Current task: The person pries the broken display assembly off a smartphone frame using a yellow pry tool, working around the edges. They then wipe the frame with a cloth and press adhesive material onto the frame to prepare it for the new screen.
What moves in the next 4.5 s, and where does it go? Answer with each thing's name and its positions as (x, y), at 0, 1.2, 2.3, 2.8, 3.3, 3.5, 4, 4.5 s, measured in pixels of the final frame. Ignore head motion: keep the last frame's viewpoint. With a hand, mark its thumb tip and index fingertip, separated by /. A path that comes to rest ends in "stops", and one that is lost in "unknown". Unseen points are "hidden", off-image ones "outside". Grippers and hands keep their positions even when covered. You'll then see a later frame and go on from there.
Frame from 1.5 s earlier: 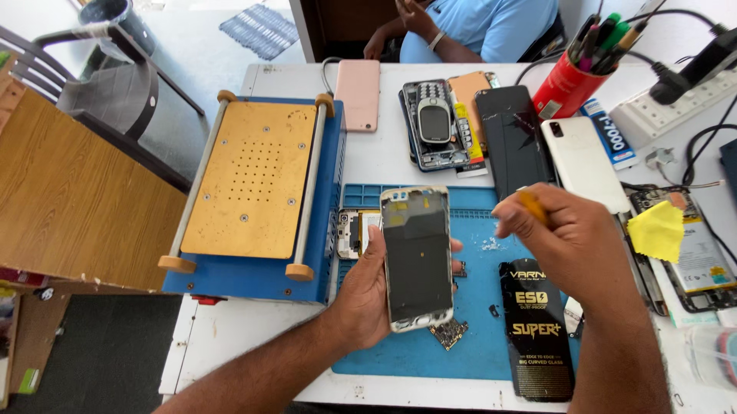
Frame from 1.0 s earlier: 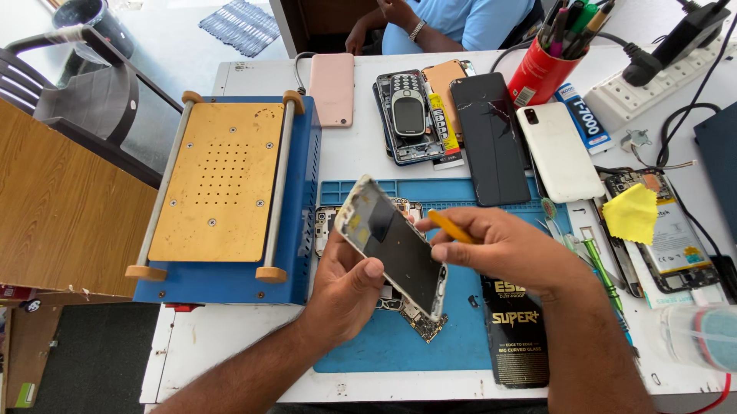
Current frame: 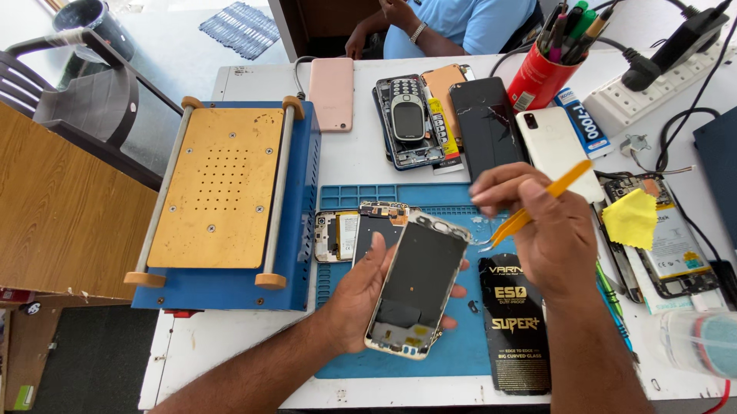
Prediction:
white smartphone frame with black inner plate: (417, 283) (402, 280) (404, 284) (393, 265) (398, 275) (399, 276) (399, 275) (385, 257)
yellow tweezers-style pry tool: (537, 204) (460, 243) (454, 253) (419, 274) (435, 268) (437, 265) (435, 266) (415, 281)
left hand: (377, 228)/(449, 242) (365, 227)/(426, 240) (369, 239)/(422, 249) (345, 225)/(400, 224) (358, 230)/(410, 235) (360, 230)/(412, 234) (359, 231)/(409, 237) (337, 214)/(392, 194)
right hand: (539, 180)/(489, 203) (418, 252)/(415, 229) (413, 249)/(431, 240) (386, 269)/(395, 271) (398, 262)/(411, 254) (399, 260)/(414, 251) (399, 261)/(412, 255) (382, 280)/(389, 273)

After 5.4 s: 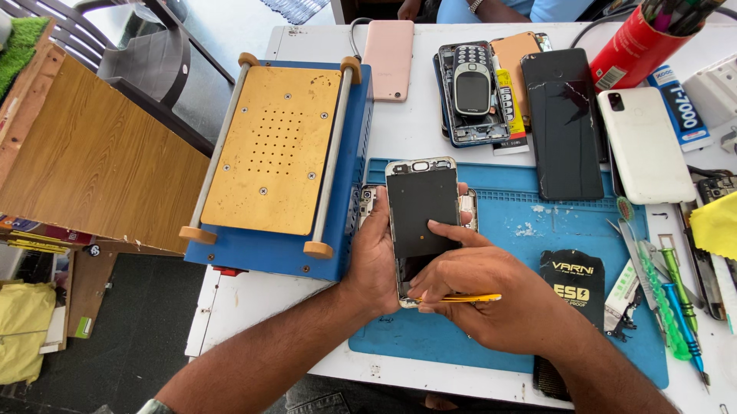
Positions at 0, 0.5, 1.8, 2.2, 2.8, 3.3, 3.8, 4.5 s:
white smartphone frame with black inner plate: (425, 232) (426, 233) (435, 238) (450, 259) (448, 264) (445, 269) (446, 278) (426, 233)
yellow tweezers-style pry tool: (457, 299) (464, 298) (469, 268) (498, 256) (552, 244) (531, 258) (520, 264) (465, 302)
left hand: (376, 184)/(450, 184) (377, 181)/(452, 180) (386, 189)/(459, 190) (413, 212)/(467, 227) (406, 211)/(472, 212) (405, 215)/(469, 209) (419, 225)/(469, 235) (376, 183)/(453, 182)
right hand: (426, 307)/(436, 311) (435, 312)/(445, 314) (428, 266)/(440, 259) (452, 245)/(473, 239) (505, 216)/(527, 216) (482, 226)/(507, 231) (470, 238)/(499, 240) (426, 318)/(435, 312)

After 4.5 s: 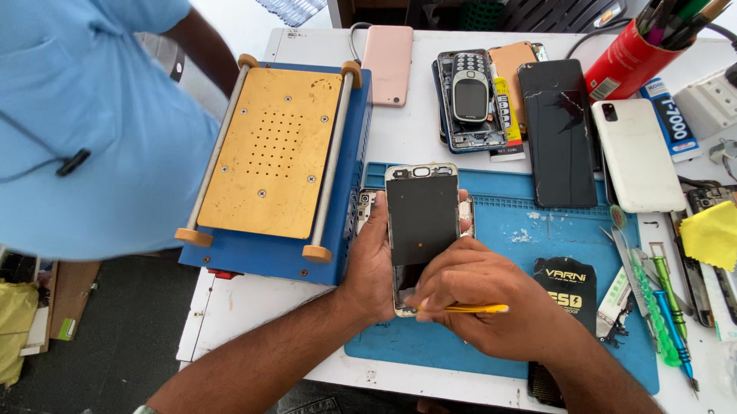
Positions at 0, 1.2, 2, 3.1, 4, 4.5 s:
white smartphone frame with black inner plate: (424, 238) (432, 244) stops
yellow tweezers-style pry tool: (463, 308) (485, 307) (491, 308) (460, 323) (508, 319) (476, 328)
left hand: (375, 188)/(451, 188) (387, 191)/(456, 195) (395, 194)/(460, 198) (389, 193)/(458, 199) (390, 194)/(455, 194) (395, 195)/(463, 201)
right hand: (424, 324)/(433, 317) (458, 329)/(464, 325) (468, 332)/(468, 329) (422, 331)/(428, 330) (469, 339)/(470, 337) (439, 344)/(446, 338)

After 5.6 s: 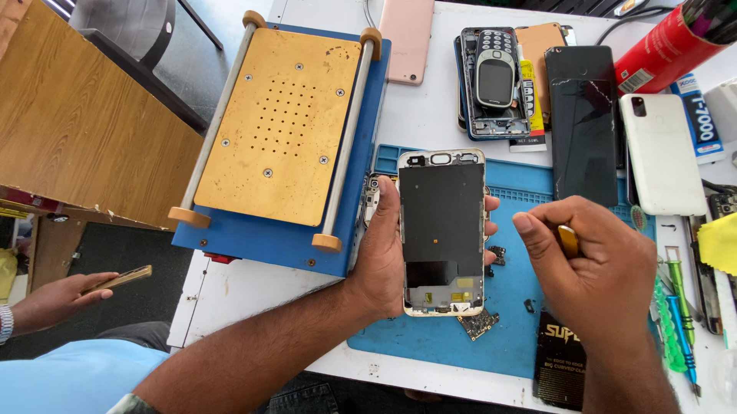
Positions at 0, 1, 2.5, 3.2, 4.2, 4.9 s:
white smartphone frame with black inner plate: (443, 232) (429, 224) (430, 225) (435, 225) (433, 219) (461, 312)
yellow tweezers-style pry tool: (565, 239) (510, 267) (546, 290) (461, 260) (528, 245) (548, 242)
left hand: (381, 176)/(473, 181) (367, 175)/(454, 177) (367, 172)/(458, 183) (376, 179)/(459, 188) (370, 181)/(455, 171) (463, 213)/(528, 258)
right hand: (520, 217)/(530, 221) (477, 278)/(488, 270) (502, 308)/(535, 292) (416, 314)/(464, 256) (494, 245)/(495, 238) (514, 242)/(496, 235)

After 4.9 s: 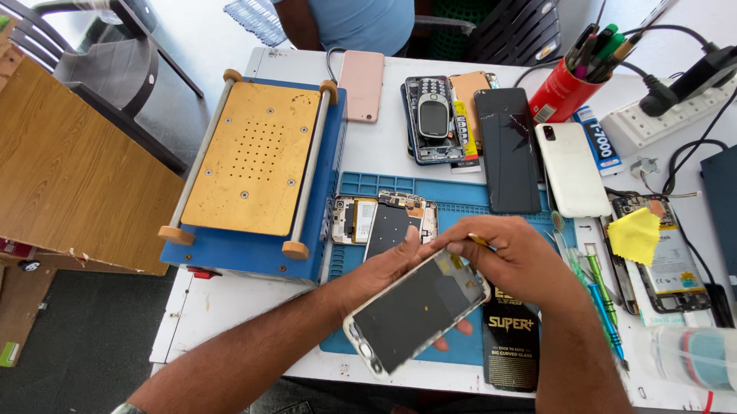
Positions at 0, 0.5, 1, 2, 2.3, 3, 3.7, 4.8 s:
white smartphone frame with black inner plate: (417, 308) (417, 282) (415, 280) (408, 272) (414, 286) (417, 287) (413, 289) (407, 271)
yellow tweezers-style pry tool: (480, 241) (567, 220) (487, 227) (487, 239) (464, 254) (475, 253) (468, 261) (489, 257)
left hand: (411, 223)/(472, 260) (390, 208)/(456, 219) (387, 210)/(452, 224) (367, 206)/(434, 205) (383, 219)/(443, 244) (385, 222)/(443, 251) (389, 224)/(445, 254) (364, 210)/(434, 214)
right hand: (454, 244)/(439, 239) (611, 172)/(539, 206) (458, 228)/(459, 213) (450, 223)/(459, 216) (429, 237)/(430, 228) (436, 244)/(440, 237) (431, 247)/(440, 240) (450, 227)/(464, 227)

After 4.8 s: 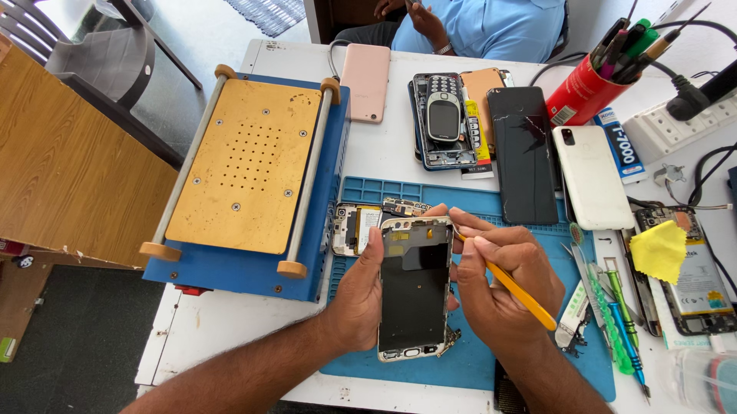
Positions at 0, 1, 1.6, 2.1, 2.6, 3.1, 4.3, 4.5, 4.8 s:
white smartphone frame with black inner plate: (415, 289) (419, 297) (419, 301) (416, 303) (419, 289) (413, 283) (410, 270) (404, 265) (410, 269)
yellow tweezers-style pry tool: (507, 281) (482, 288) (479, 286) (476, 289) (459, 296) (451, 316) (453, 342) (447, 338) (457, 341)
left hand: (368, 222)/(444, 225) (387, 227)/(452, 249) (394, 235)/(448, 264) (393, 233)/(441, 261) (378, 215)/(451, 217) (367, 207)/(443, 207) (351, 205)/(427, 194) (348, 203)/(419, 191) (352, 207)/(424, 196)
right hand: (464, 245)/(479, 246) (438, 266)/(454, 255) (434, 272)/(442, 265) (429, 276)/(437, 269) (412, 283)/(417, 277) (406, 307)/(406, 303) (416, 364)/(419, 360) (404, 358)/(409, 352) (417, 363)/(420, 359)

